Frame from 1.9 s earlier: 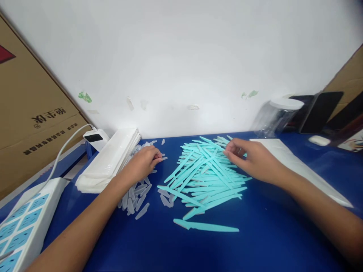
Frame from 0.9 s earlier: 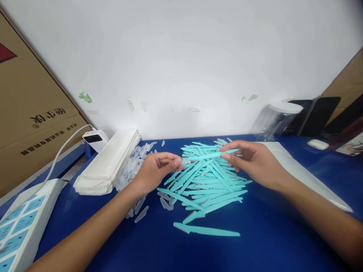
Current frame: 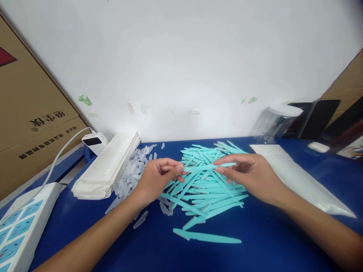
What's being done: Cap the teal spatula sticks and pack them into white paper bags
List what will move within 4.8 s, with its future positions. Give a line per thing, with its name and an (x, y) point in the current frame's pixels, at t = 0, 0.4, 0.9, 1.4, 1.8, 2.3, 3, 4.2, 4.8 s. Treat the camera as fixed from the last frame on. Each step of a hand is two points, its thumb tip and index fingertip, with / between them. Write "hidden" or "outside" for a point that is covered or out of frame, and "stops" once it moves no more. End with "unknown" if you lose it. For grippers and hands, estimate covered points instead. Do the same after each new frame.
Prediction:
teal spatula stick: (209, 167) (247, 141) hidden hidden hidden hidden hidden hidden hidden
translucent plastic cap: (188, 169) (232, 142) hidden hidden hidden hidden hidden hidden hidden
teal spatula stick: hidden hidden hidden hidden hidden (218, 157) (216, 161) (218, 178) (246, 152)
translucent plastic cap: hidden hidden hidden hidden (164, 158) (172, 158) (188, 166) (196, 178) (235, 144)
left hand: (187, 168)/(185, 171) (168, 160)/(166, 146) (172, 164)/(169, 147) (168, 158)/(168, 153) (165, 160)/(171, 158) (172, 152)/(173, 156) (185, 164)/(182, 166) (195, 176)/(192, 175) (159, 160)/(157, 160)
right hand: (216, 169)/(214, 167) (244, 142)/(245, 142) (237, 149)/(237, 150) (219, 169)/(226, 172) (222, 176)/(225, 175) (220, 163)/(228, 169) (219, 165)/(211, 164) (216, 181)/(204, 172) (239, 151)/(238, 149)

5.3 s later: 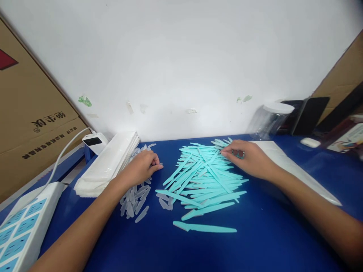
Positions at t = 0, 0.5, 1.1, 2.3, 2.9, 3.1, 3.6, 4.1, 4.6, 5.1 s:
teal spatula stick: hidden hidden (208, 147) (210, 150) (210, 149) (211, 149) (210, 149) (206, 154) (213, 148) (235, 144)
translucent plastic cap: (160, 164) (171, 158) (175, 154) (176, 161) (176, 159) (177, 159) (177, 159) (180, 162) hidden hidden
left hand: (164, 165)/(158, 167) (173, 158)/(172, 160) (175, 156)/(173, 158) (175, 160)/(166, 170) (175, 161)/(168, 169) (174, 160)/(168, 169) (174, 159)/(167, 169) (177, 160)/(172, 172) (177, 154)/(174, 175) (159, 156)/(154, 158)
right hand: (222, 153)/(222, 157) (211, 164)/(209, 162) (226, 143)/(228, 149) (226, 145)/(227, 148) (227, 145)/(226, 147) (227, 144)/(227, 145) (227, 144)/(227, 146) (223, 150)/(223, 151) (227, 143)/(229, 146) (246, 143)/(248, 145)

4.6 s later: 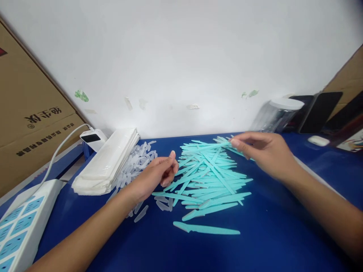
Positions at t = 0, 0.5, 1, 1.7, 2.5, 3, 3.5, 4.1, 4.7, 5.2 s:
teal spatula stick: (217, 147) (239, 142) hidden hidden hidden hidden hidden hidden hidden hidden
teal spatula stick: hidden hidden hidden (219, 152) (212, 152) (207, 157) (205, 165) (241, 145) hidden hidden
translucent plastic cap: hidden hidden (157, 155) (159, 156) (174, 156) (185, 162) (184, 162) hidden hidden hidden
translucent plastic cap: hidden hidden hidden hidden hidden hidden hidden hidden (162, 161) (168, 153)
left hand: (178, 153)/(174, 174) (159, 154)/(154, 156) (157, 156)/(152, 159) (162, 157)/(159, 156) (170, 155)/(170, 159) (182, 161)/(183, 165) (180, 157)/(178, 158) (160, 156)/(155, 158) (164, 161)/(158, 165) (165, 154)/(168, 155)
right hand: (231, 141)/(234, 144) (250, 140)/(253, 143) (223, 156)/(218, 155) (226, 151)/(230, 155) (226, 146)/(229, 148) (220, 150)/(224, 154) (212, 172)/(218, 171) (245, 146)/(250, 148) (206, 160)/(201, 159) (179, 163)/(181, 163)

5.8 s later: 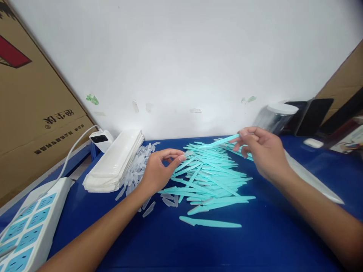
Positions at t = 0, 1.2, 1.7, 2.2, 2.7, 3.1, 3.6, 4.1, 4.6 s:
teal spatula stick: (222, 141) (219, 144) (213, 152) (235, 134) hidden hidden hidden hidden hidden
translucent plastic cap: (187, 154) (192, 157) (194, 160) (224, 135) hidden hidden hidden hidden hidden
teal spatula stick: hidden hidden hidden hidden hidden hidden hidden (214, 146) (211, 153)
translucent plastic cap: hidden hidden hidden hidden hidden (155, 161) (155, 158) (165, 162) (187, 159)
left hand: (185, 156)/(185, 156) (189, 159)/(188, 157) (191, 162)/(190, 160) (164, 151)/(164, 150) (162, 157)/(160, 158) (159, 164)/(155, 163) (159, 159)/(156, 161) (169, 161)/(163, 164) (184, 162)/(185, 159)
right hand: (237, 131)/(238, 138) (240, 131)/(241, 138) (228, 142)/(228, 149) (247, 131)/(251, 135) (244, 143)/(245, 145) (220, 160)/(225, 163) (222, 170)/(229, 172) (224, 152)/(229, 156) (223, 149)/(226, 153)

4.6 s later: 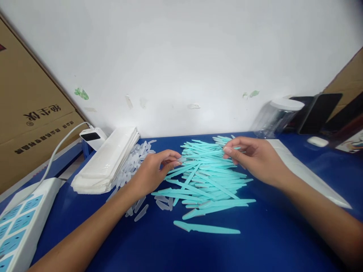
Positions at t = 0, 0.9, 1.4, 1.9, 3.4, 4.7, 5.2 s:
teal spatula stick: (209, 153) (206, 161) (238, 139) hidden hidden hidden hidden
translucent plastic cap: (183, 159) (187, 162) (225, 142) hidden hidden hidden hidden
teal spatula stick: hidden hidden hidden (217, 150) (208, 147) (210, 149) (207, 156)
translucent plastic cap: hidden hidden hidden (154, 155) (173, 147) (176, 151) (184, 158)
left hand: (179, 163)/(181, 160) (183, 160)/(183, 160) (154, 150)/(154, 147) (154, 155)/(157, 156) (173, 150)/(169, 150) (175, 151)/(173, 151) (180, 157)/(180, 159)
right hand: (222, 149)/(225, 153) (213, 158)/(218, 164) (244, 135)/(249, 140) (227, 150)/(228, 153) (224, 147)/(228, 154) (227, 147)/(230, 154) (220, 155)/(223, 158)

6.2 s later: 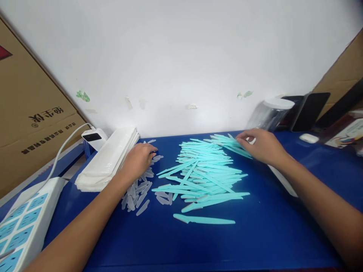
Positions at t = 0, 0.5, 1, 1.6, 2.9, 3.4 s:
teal spatula stick: hidden hidden (211, 145) (210, 144) (202, 155) (191, 164)
translucent plastic cap: hidden hidden (156, 154) (161, 150) (180, 157) (184, 165)
left hand: (154, 153)/(159, 152) (153, 152)/(153, 154) (157, 156)/(158, 156) (165, 151)/(162, 154) (180, 158)/(175, 160) (190, 166)/(185, 170)
right hand: (238, 140)/(237, 143) (216, 152)/(215, 155) (221, 144)/(223, 149) (222, 142)/(224, 148) (213, 153)/(216, 158) (209, 165)/(213, 170)

